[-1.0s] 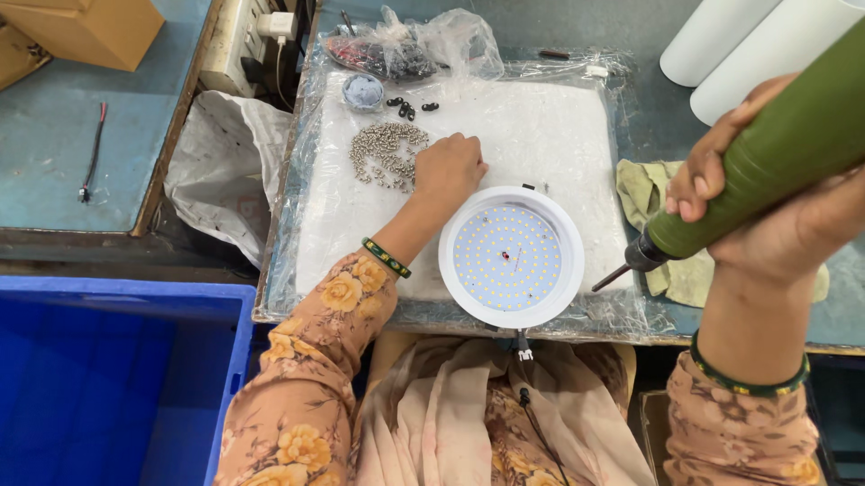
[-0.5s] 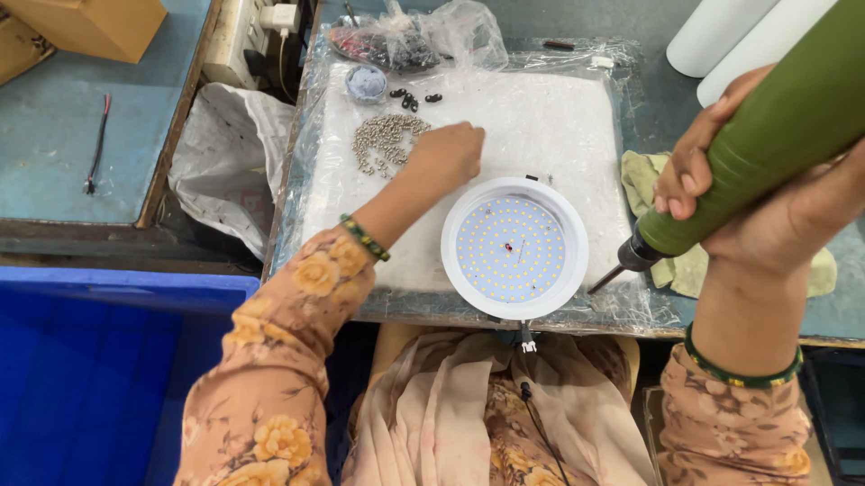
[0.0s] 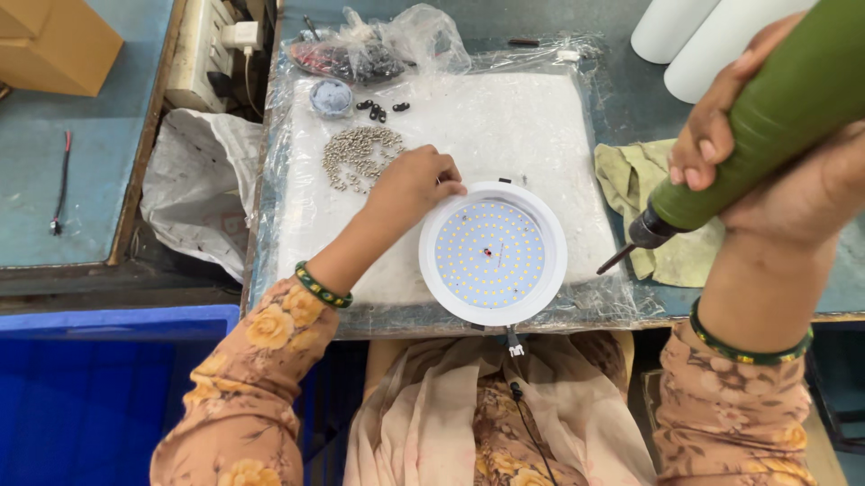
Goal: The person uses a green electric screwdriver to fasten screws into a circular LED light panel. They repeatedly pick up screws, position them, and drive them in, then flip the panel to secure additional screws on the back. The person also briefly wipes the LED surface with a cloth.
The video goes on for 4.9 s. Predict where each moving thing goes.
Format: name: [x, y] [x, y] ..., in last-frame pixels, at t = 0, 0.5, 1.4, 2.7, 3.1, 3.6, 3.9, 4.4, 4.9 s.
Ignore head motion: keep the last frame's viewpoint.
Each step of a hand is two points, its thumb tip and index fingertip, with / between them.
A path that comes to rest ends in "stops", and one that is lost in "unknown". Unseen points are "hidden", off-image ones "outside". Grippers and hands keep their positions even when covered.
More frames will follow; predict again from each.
green electric screwdriver: [768, 124] [808, 115] [754, 105] [622, 102] [585, 98] [555, 97] [547, 95] [488, 92] [576, 97]
round white LED light panel: [492, 254] [526, 258] [530, 256] [525, 254] [522, 255] [516, 250] stops
small silver screw: hidden hidden [536, 228] [481, 246] [477, 247] [472, 242] [467, 238] hidden hidden
left hand: [464, 191]/[453, 183] [553, 188]/[550, 177] [530, 229]/[536, 225] [476, 253]/[478, 248] [470, 255]/[472, 250] [467, 231]/[461, 220] [472, 231]/[466, 227] [473, 235]/[454, 237] [476, 236]/[467, 232]
right hand: outside/[738, 111] outside/[763, 126] outside/[770, 66] [702, 145]/[562, 126] [662, 114]/[538, 113] [614, 127]/[504, 128] [607, 115]/[494, 129] [529, 127]/[448, 142] [629, 119]/[506, 133]

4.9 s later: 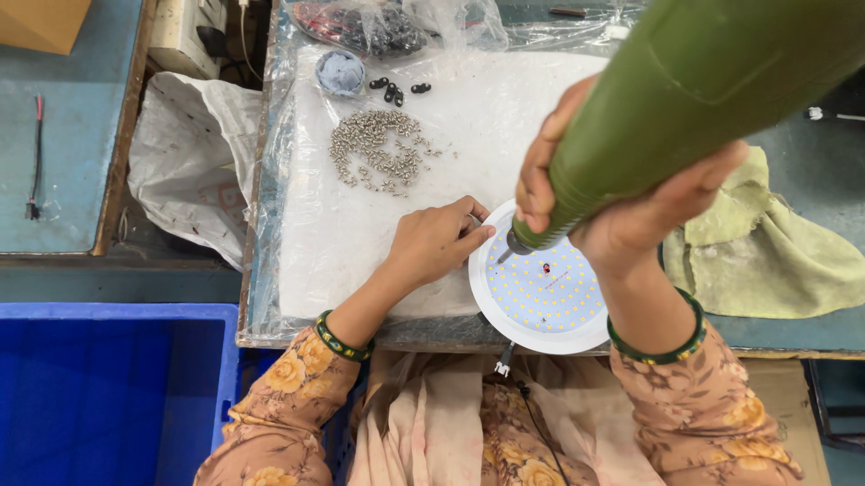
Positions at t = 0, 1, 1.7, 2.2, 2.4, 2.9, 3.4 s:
green electric screwdriver: [655, 115] [658, 113] [558, 100] [606, 100] [582, 102] [606, 115] [635, 118]
left hand: [492, 230]/[483, 223] [492, 229]/[484, 223] [487, 229]/[475, 224] [492, 226]/[484, 220] [492, 230]/[483, 227] [478, 234]/[474, 225] [476, 236]/[469, 229]
right hand: [743, 170]/[550, 139] [788, 171]/[567, 159] [645, 137]/[489, 147] [683, 150]/[507, 144] [674, 158]/[502, 154] [667, 208]/[519, 168] [696, 194]/[531, 161]

